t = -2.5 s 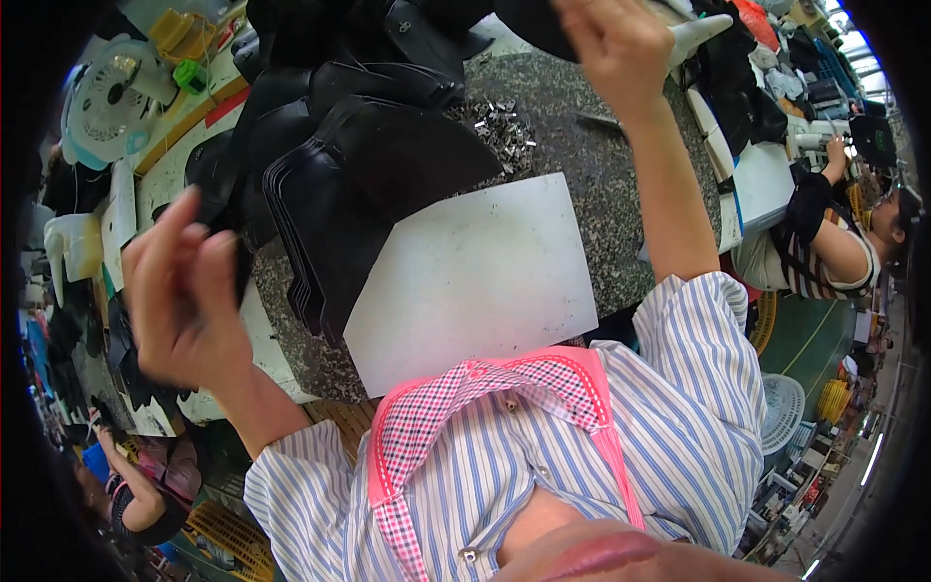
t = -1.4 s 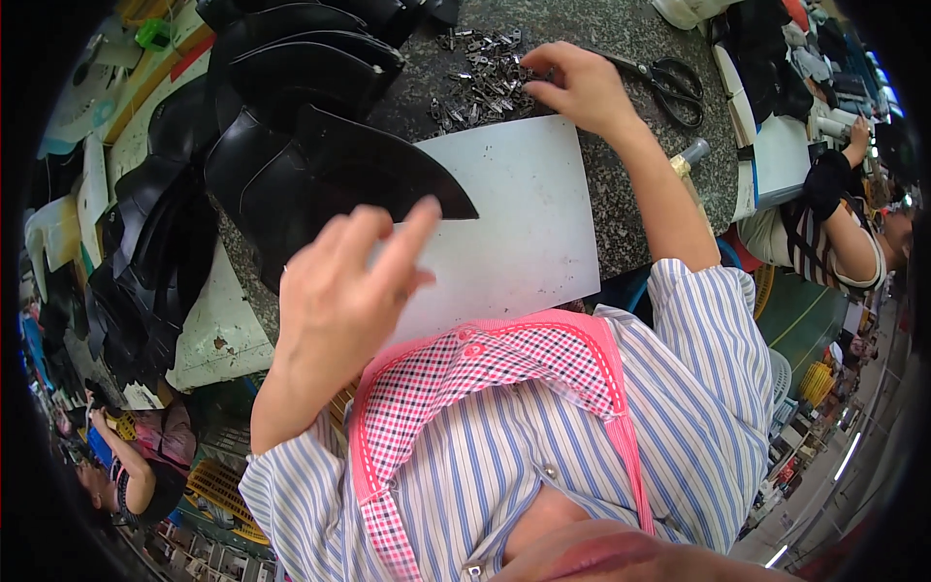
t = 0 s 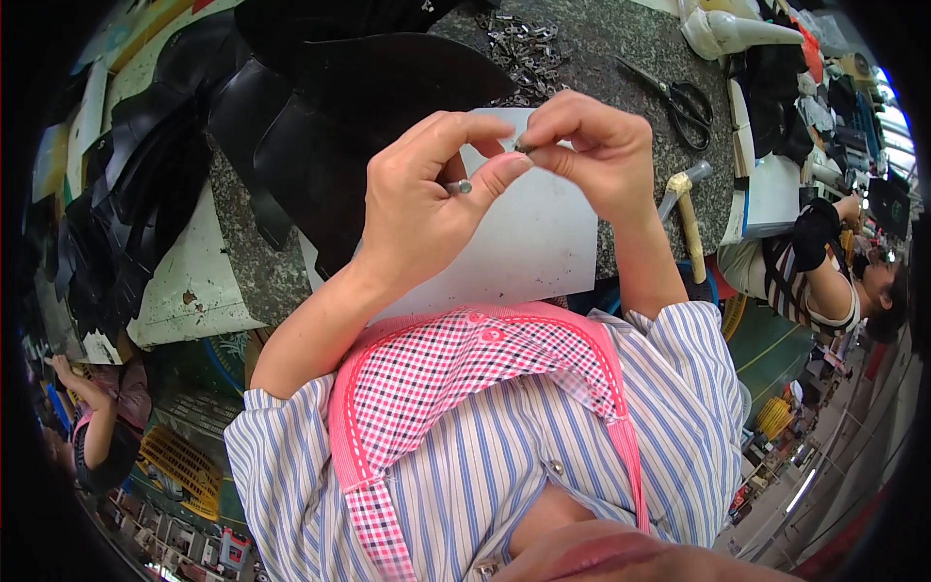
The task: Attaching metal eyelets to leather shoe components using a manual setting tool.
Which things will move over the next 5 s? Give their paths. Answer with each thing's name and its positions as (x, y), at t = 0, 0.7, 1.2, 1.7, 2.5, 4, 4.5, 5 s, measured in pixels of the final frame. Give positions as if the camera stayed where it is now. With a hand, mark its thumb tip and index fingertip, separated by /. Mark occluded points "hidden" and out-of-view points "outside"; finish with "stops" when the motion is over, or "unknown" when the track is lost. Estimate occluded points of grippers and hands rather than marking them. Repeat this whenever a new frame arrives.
slim metal setting tool: (457, 188) (435, 184) (459, 196) (452, 215) hidden (424, 176) hidden hidden
black leather shoe piece: (364, 119) (364, 119) (364, 119) (364, 119) (380, 127) (414, 234) (429, 202) (369, 223)
small metal eyelet: (522, 145) (502, 189) (499, 199) (508, 180) (418, 122) (459, 153) hidden hidden
left hand: (521, 168)/(508, 138) (500, 187)/(498, 182) (522, 223)/(521, 208) (478, 190)/(485, 189) (374, 84)/(321, 57) (445, 193)/(433, 163) (423, 182)/(432, 166) (398, 179)/(361, 164)
right hand: (529, 155)/(531, 140) (500, 186)/(497, 178) (507, 209)/(506, 190) (503, 184)/(513, 167) (436, 140)/(427, 118) (471, 150)/(466, 132) (478, 183)/(493, 184) (428, 178)/(437, 140)

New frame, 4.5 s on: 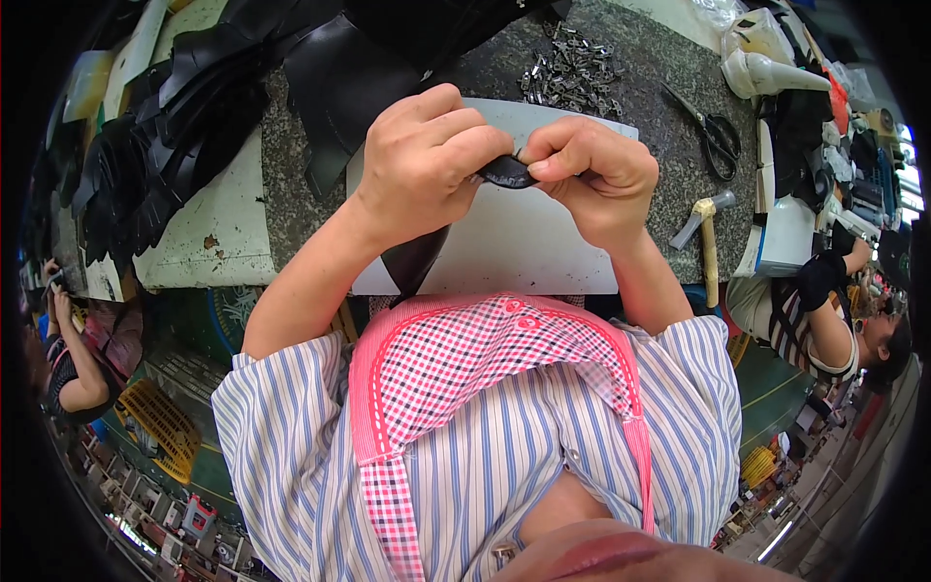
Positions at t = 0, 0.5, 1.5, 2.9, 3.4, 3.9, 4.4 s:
slim metal setting tool: hidden hidden (145, 41) (476, 136) (475, 141) outside hidden
black leather shoe piece: (487, 178) (439, 177) outside hidden hidden hidden hidden
black leather shoe piece: hidden hidden hidden hidden hidden (385, 28) (491, 126)
small metal eyelet: hidden hidden (563, 70) (532, 156) (530, 141) (415, 27) (527, 106)
left hand: (481, 162)/(495, 146) (465, 149)/(440, 125) outside (528, 147)/(537, 144) (525, 139)/(533, 135) outside (476, 113)/(492, 16)
right hand: (534, 169)/(549, 171) (497, 151)/(512, 119) (574, 80)/(572, 68) (526, 170)/(539, 153) (522, 159)/(535, 142) (433, 20)/(433, 11) (537, 111)/(545, 103)

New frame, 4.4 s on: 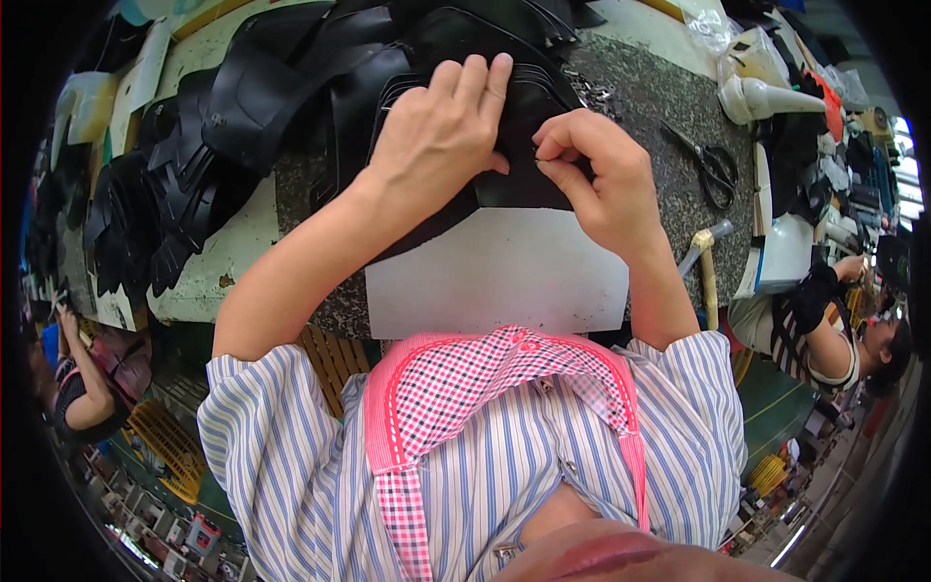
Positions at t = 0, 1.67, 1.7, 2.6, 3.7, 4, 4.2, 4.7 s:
black leather shoe piece: (502, 175) (559, 194) (558, 196) (571, 217) (182, 102) (265, 53) (253, 83) (255, 104)
left hand: (486, 160)/(502, 65) (519, 161)/(544, 141) (514, 160)/(541, 140) (501, 168)/(542, 177) (154, 53)/(153, 21) (221, 51)/(224, 51) (209, 97)/(194, 103) (267, 145)/(263, 145)
right hand: (546, 163)/(554, 156) (537, 161)/(556, 146) (531, 161)/(549, 143) (538, 195)/(563, 184) (590, 160)/(609, 62) (657, 456)/(712, 468) (543, 488)/(591, 546) (569, 547)/outside

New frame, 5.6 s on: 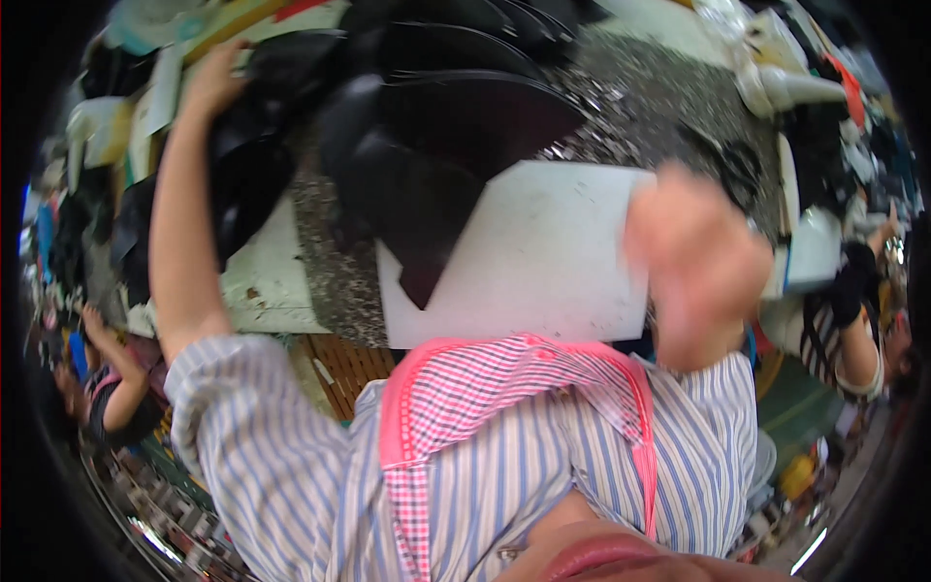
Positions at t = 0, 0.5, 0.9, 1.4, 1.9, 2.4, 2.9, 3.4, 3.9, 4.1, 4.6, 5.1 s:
slim metal setting tool: hidden hidden hidden (559, 179) (439, 200) (449, 238) (457, 269) (469, 266) (477, 268) (468, 260) (486, 270) (469, 259)
black leather shoe piece: (444, 153) (504, 138) (513, 182) (468, 186) stops
small metal eyelet: hidden hidden (595, 116) (647, 169) (476, 303) (457, 313) (525, 280) (534, 276) (533, 261) (534, 274) (538, 302) (524, 266)
left hand: (240, 76)/(248, 42) (528, 169)/(500, 68) (530, 203)/(552, 127) (625, 181)/(624, 134) (517, 174)/(509, 157) (439, 152)/(447, 151) (530, 276)/(525, 260) (522, 274)/(529, 263) (510, 241)/(523, 244) (521, 259)/(526, 262) (539, 287)/(551, 269) (522, 261)/(523, 252)
right hand: (653, 302)/(656, 293) (582, 128)/(582, 118) (607, 116)/(604, 110) (657, 160)/(656, 139) (561, 279)/(565, 260) (477, 306)/(466, 303) (545, 274)/(548, 254) (556, 266)/(544, 255) (554, 254)/(548, 247) (545, 261)/(550, 253) (548, 282)/(556, 282) (533, 264)/(541, 260)

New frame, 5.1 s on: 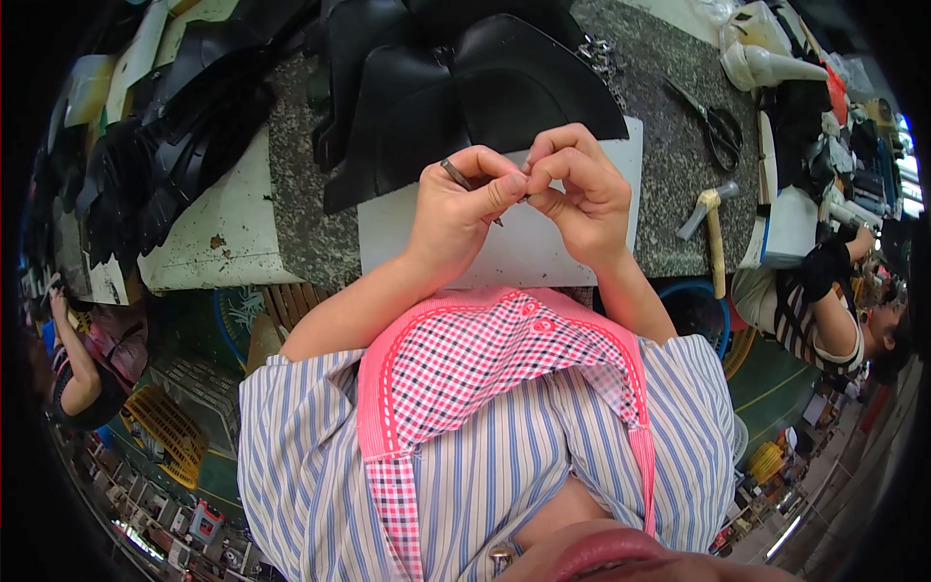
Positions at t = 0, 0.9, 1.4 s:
slim metal setting tool: (461, 180) (482, 50) (515, 71)
black leather shoe piece: (463, 102) (485, 128) (496, 147)
small metal eyelet: (525, 182) (531, 77) (549, 93)
left hand: (519, 183)/(519, 178) (502, 91)/(493, 63) (531, 117)/(520, 80)
right hand: (526, 194)/(537, 188) (538, 85)/(547, 72) (549, 101)/(563, 80)

